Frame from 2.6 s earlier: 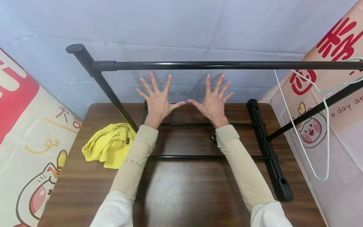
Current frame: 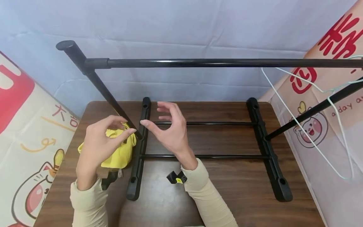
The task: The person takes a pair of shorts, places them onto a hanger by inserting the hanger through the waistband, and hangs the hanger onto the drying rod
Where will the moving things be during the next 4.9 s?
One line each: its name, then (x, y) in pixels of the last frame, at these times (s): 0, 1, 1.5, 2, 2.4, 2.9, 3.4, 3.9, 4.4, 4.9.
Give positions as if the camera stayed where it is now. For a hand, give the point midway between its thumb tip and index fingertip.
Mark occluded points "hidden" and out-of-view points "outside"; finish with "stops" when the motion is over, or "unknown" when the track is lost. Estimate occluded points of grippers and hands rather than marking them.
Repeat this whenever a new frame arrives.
yellow shorts: (120, 149) (120, 149) (120, 149) (106, 146) (109, 144) (102, 142) (94, 158) (106, 166) (145, 157) (155, 147)
left hand: (134, 127) (108, 120) (107, 127) (114, 132) (117, 133) (107, 134) (87, 148) (103, 160) (141, 153) (154, 137)
right hand: (155, 113) (127, 140) (124, 139) (127, 136) (127, 134) (121, 134) (123, 143) (137, 151) (171, 146) (193, 133)

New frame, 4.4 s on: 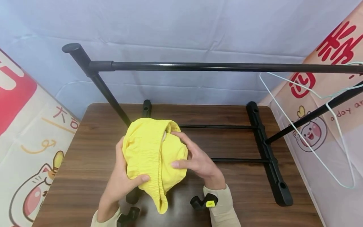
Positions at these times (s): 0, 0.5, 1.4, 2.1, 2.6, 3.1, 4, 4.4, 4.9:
yellow shorts: (154, 158) (163, 148) (172, 153) (194, 143) (182, 150) (170, 140) (181, 140) (193, 139) (198, 144)
left hand: (143, 155) (156, 139) (169, 136) (166, 135) (180, 147) (164, 138) (171, 140) (160, 130) (158, 129)
right hand: (174, 148) (195, 135) (182, 135) (213, 125) (198, 127) (218, 140) (209, 135) (227, 125) (227, 127)

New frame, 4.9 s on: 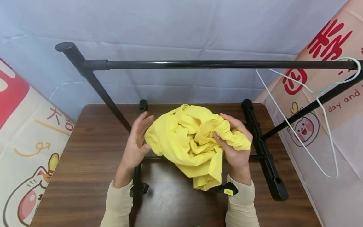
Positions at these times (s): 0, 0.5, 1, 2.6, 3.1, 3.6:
yellow shorts: (193, 141) (184, 159) (174, 151) (195, 154) (189, 164) (179, 151)
left hand: (154, 127) (179, 141) (161, 134) (161, 139) (180, 142) (163, 130)
right hand: (222, 123) (195, 130) (217, 117) (215, 131) unknown

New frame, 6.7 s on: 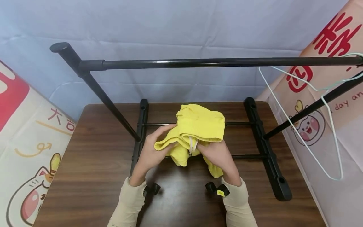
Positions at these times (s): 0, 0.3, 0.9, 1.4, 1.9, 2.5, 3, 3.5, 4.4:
yellow shorts: (196, 132) (194, 134) (195, 131) (205, 126) (206, 106) (198, 125) (197, 131) (197, 132) (194, 133)
left hand: (180, 134) (173, 132) (157, 117) (161, 113) (143, 89) (169, 133) (162, 146) (160, 152) (171, 138)
right hand: (199, 134) (223, 122) (248, 119) (267, 104) (274, 101) (239, 122) (235, 136) (242, 135) (241, 132)

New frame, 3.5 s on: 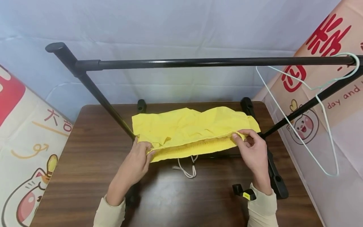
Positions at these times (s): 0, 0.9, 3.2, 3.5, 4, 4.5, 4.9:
light blue wire hanger: (306, 107) (306, 107) (299, 93) (296, 96) (253, 129) (204, 150) (198, 147)
left hand: (158, 152) (168, 137) (170, 141) (171, 140) (170, 137) (166, 136) (165, 139)
right hand: (239, 133) (238, 131) (310, 77) (305, 85) (271, 129) (218, 152) (212, 153)

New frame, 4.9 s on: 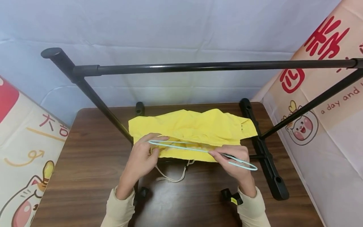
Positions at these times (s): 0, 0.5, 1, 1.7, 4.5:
yellow shorts: (193, 133) (193, 134) (193, 134) (192, 134) (226, 125)
light blue wire hanger: (201, 150) (195, 152) (200, 154) (194, 138) (292, 121)
left hand: (166, 142) (175, 150) (173, 152) (153, 147) (145, 140)
right hand: (215, 156) (198, 155) (204, 155) (240, 145) (303, 135)

